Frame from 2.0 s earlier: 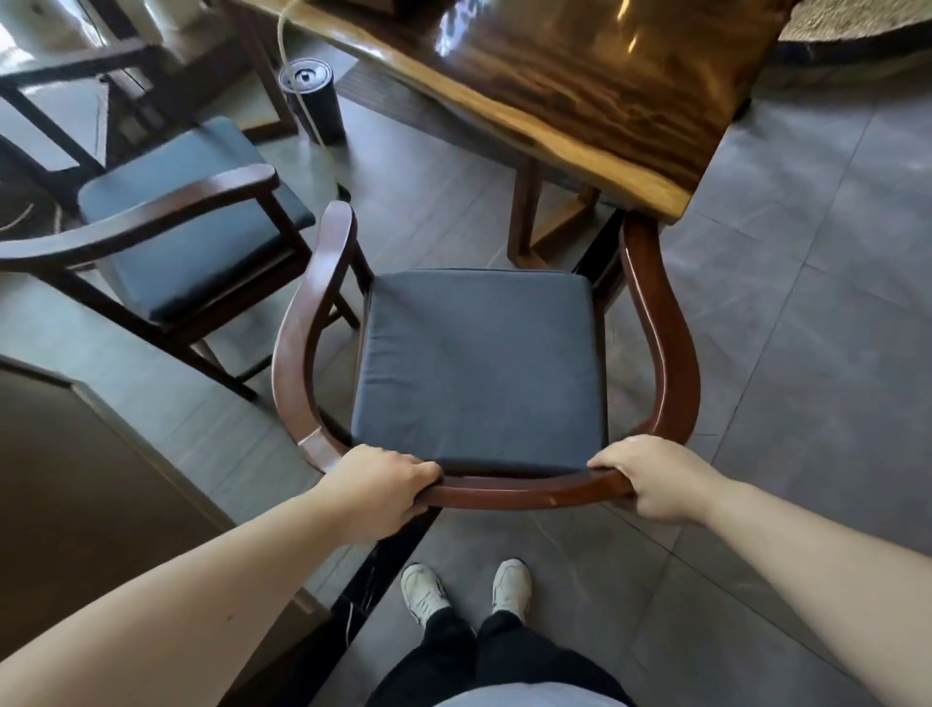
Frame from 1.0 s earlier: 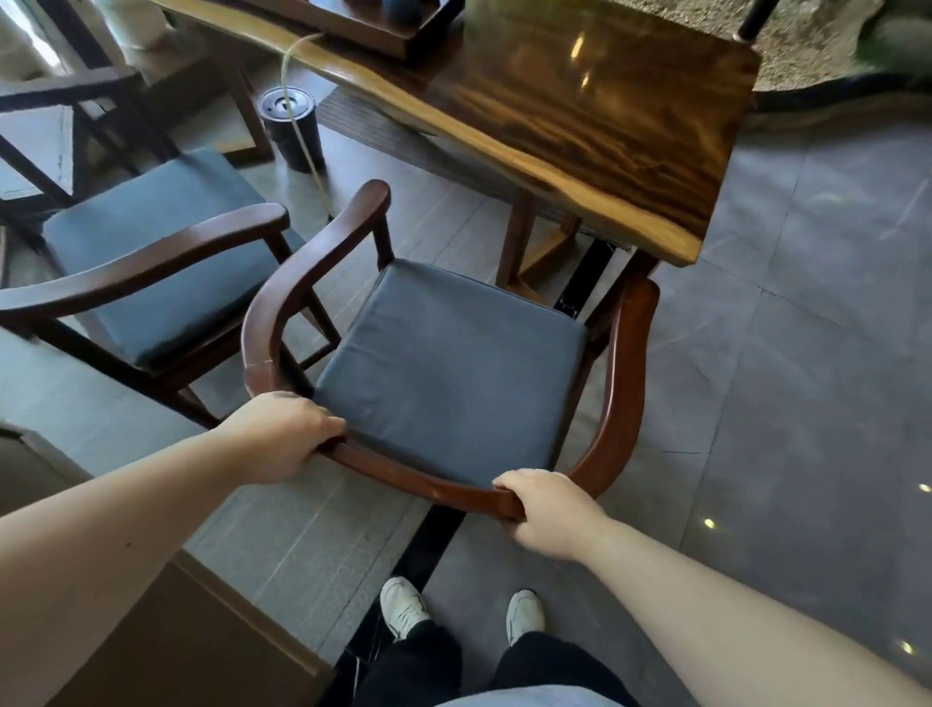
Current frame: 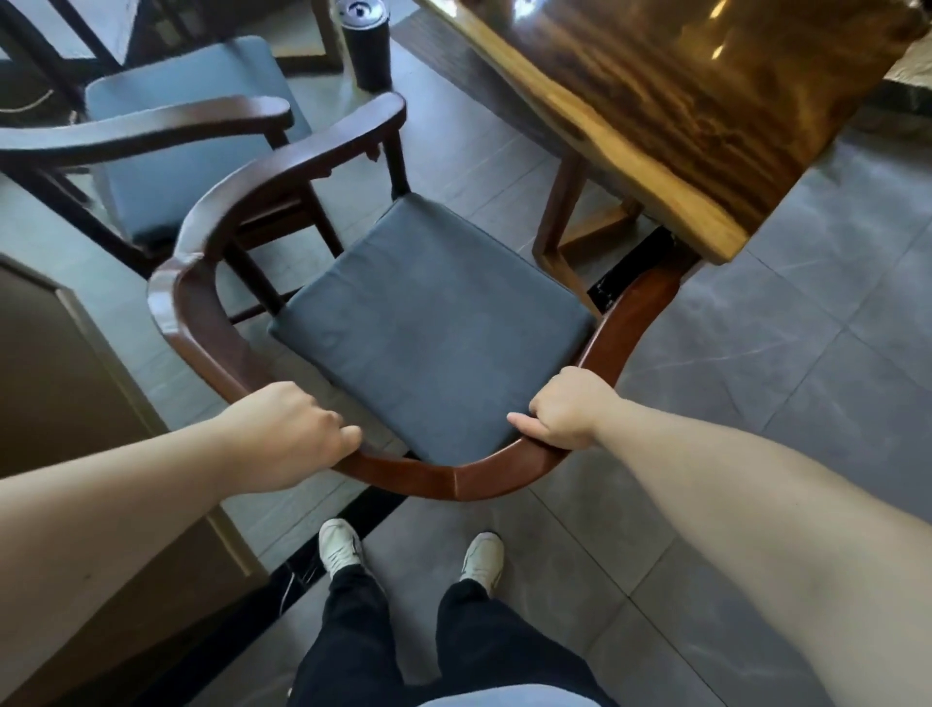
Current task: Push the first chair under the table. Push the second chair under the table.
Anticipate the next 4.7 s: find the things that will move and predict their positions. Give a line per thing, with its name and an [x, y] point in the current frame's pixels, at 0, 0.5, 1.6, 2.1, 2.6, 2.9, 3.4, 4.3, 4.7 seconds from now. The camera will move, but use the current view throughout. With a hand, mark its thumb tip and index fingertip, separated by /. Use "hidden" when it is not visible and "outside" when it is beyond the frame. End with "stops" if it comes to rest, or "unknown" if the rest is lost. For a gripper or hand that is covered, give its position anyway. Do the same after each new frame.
wooden armchair with blue-gray cushion: [434, 324] [426, 320] [454, 315] [451, 301] [452, 294] [443, 275] stops
left hand: [329, 442]/[337, 443] [307, 423]/[309, 425] [328, 406]/[331, 411] [334, 376]/[339, 378] [323, 399]/[345, 355] [260, 344]/[261, 250] outside outside outside
right hand: [506, 414]/[549, 421] [493, 409]/[529, 422] [523, 400]/[554, 409] [510, 378]/[543, 395] [489, 379]/[507, 352] [379, 325]/[375, 239] [124, 156]/[140, 73] outside outside

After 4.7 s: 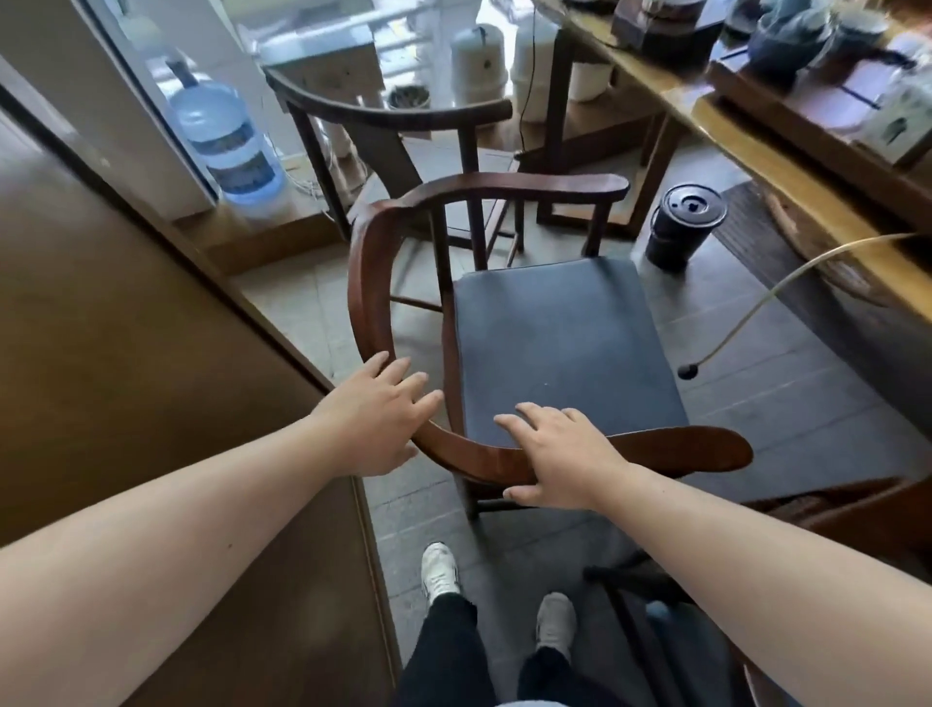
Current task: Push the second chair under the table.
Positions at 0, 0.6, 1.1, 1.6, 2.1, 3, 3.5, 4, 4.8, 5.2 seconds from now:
wooden armchair with blue-gray cushion: [561, 357] [555, 359] [582, 366] [608, 370] [602, 363] [604, 362] [609, 351] [614, 342] [651, 362] [653, 365]
left hand: [423, 449]/[441, 385] [390, 380]/[400, 379] [461, 425]/[468, 426] [554, 483]/[548, 453] [507, 322]/[520, 306] [435, 342]/[474, 327] [447, 298]/[454, 290] [464, 276]/[477, 277] [525, 345]/[535, 333] [526, 340]/[535, 333]
right hand: [502, 489]/[498, 410] [492, 490]/[498, 453] [597, 521]/[592, 485] [684, 533]/[668, 489] [660, 427]/[684, 387] [484, 421]/[521, 402] [482, 380]/[505, 389] [527, 421]/[546, 415] [640, 500]/[663, 493] [630, 497]/[655, 492]

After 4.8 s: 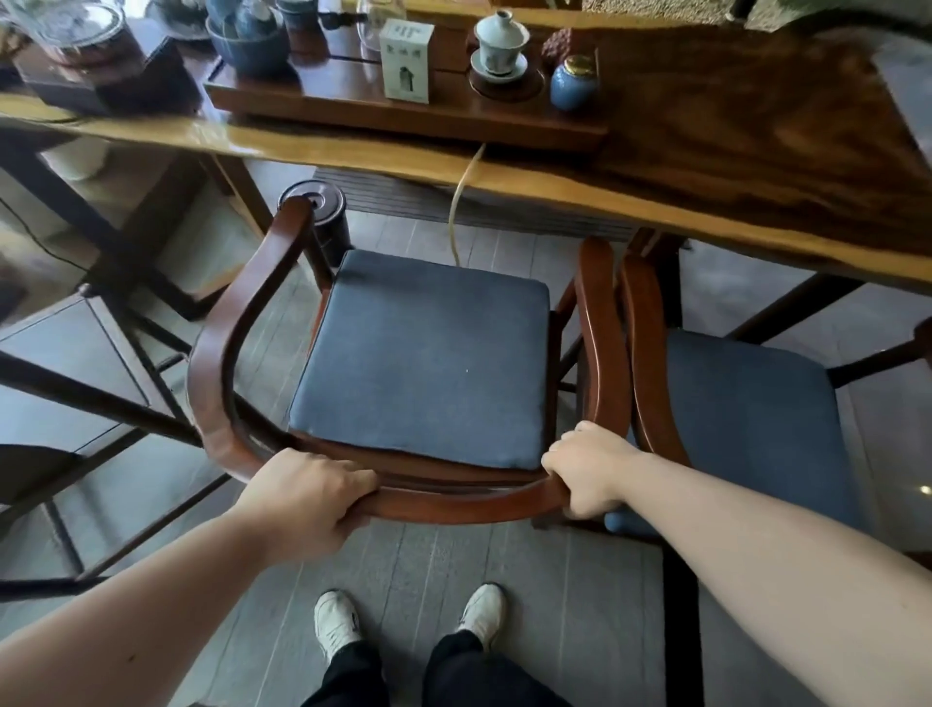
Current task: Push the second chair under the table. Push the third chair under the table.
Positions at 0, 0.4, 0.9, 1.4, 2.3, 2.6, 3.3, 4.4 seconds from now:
wooden armchair with blue-gray cushion: [425, 360] [429, 361] [350, 327] stops
wooden chair with bare wooden seat: [66, 386] [66, 386] [66, 386] [66, 386] [66, 386] [66, 386] [24, 414] [144, 349]
left hand: [356, 523]/[351, 500] [351, 521]/[349, 498] [355, 494]/[346, 438] [131, 431]/[99, 336] outside outside outside outside
right hand: [561, 507]/[565, 483] [555, 516]/[563, 492] [524, 482]/[483, 423] [275, 395]/[218, 309] outside outside outside outside/[44, 357]

